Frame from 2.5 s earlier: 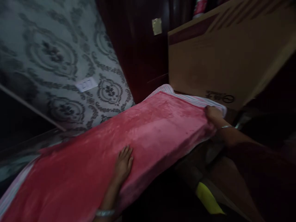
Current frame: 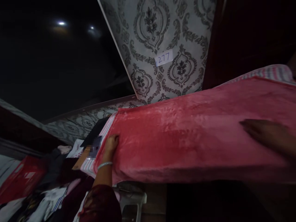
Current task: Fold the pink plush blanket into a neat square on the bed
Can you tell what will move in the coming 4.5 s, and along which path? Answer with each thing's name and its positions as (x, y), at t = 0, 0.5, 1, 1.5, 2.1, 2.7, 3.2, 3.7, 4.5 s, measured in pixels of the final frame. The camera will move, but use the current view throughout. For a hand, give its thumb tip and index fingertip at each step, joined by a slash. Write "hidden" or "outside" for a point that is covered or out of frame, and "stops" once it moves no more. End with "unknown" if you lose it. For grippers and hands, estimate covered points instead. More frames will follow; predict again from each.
pink plush blanket: (203, 128) (202, 131) (201, 130) (201, 130) (200, 129) (199, 130) (200, 130) (200, 129) (205, 136)
left hand: (117, 138)/(119, 135) (117, 139)/(119, 136) (117, 140)/(120, 138) (114, 139)/(115, 137) (110, 140)/(113, 137) (110, 139)/(112, 137) (110, 139)/(112, 139) (109, 139)/(112, 138) (96, 138)/(100, 139)
right hand: (246, 126)/(239, 124) (179, 127)/(178, 128) (177, 126)/(177, 128) (179, 125)/(178, 127) (180, 123)/(179, 126) (178, 126)/(175, 128) (178, 128)/(177, 128) (180, 125)/(179, 126) (190, 118)/(187, 118)

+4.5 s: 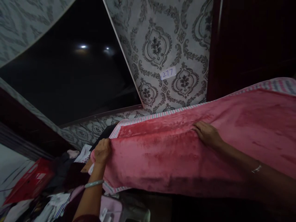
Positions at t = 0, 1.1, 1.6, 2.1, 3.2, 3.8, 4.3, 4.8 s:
pink plush blanket: (208, 145) (219, 123) (206, 114) (191, 143) (182, 135) (186, 137) (183, 136) (172, 138)
left hand: (107, 142)/(110, 143) (91, 107)/(90, 110) (87, 98)/(83, 100) (125, 122)/(126, 123) (119, 153)/(118, 158) (128, 134)/(130, 138) (124, 153)/(122, 158) (115, 161)/(114, 159)

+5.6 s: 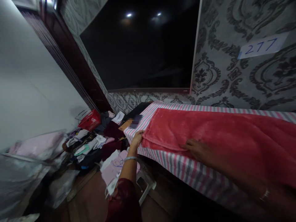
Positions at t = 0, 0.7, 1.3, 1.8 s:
pink plush blanket: (224, 137) (236, 143) (237, 143) (230, 140)
left hand: (147, 133)/(147, 134) (148, 135)/(144, 136) (146, 137)/(145, 132) (151, 123)/(149, 125)
right hand: (189, 148)/(181, 150) (216, 151)/(204, 141) (226, 160)/(213, 152) (224, 164)/(210, 154)

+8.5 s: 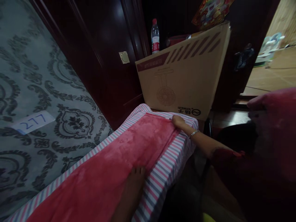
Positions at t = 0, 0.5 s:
pink plush blanket: (113, 170) (109, 176)
left hand: (138, 178)/(144, 173) (135, 183)/(141, 176)
right hand: (172, 120)/(173, 120) (175, 125)/(178, 126)

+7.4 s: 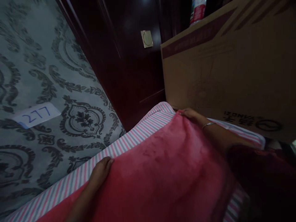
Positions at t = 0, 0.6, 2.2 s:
pink plush blanket: (148, 182) (150, 179) (117, 218)
left hand: (112, 158)/(112, 165) (113, 158)/(113, 164) outside

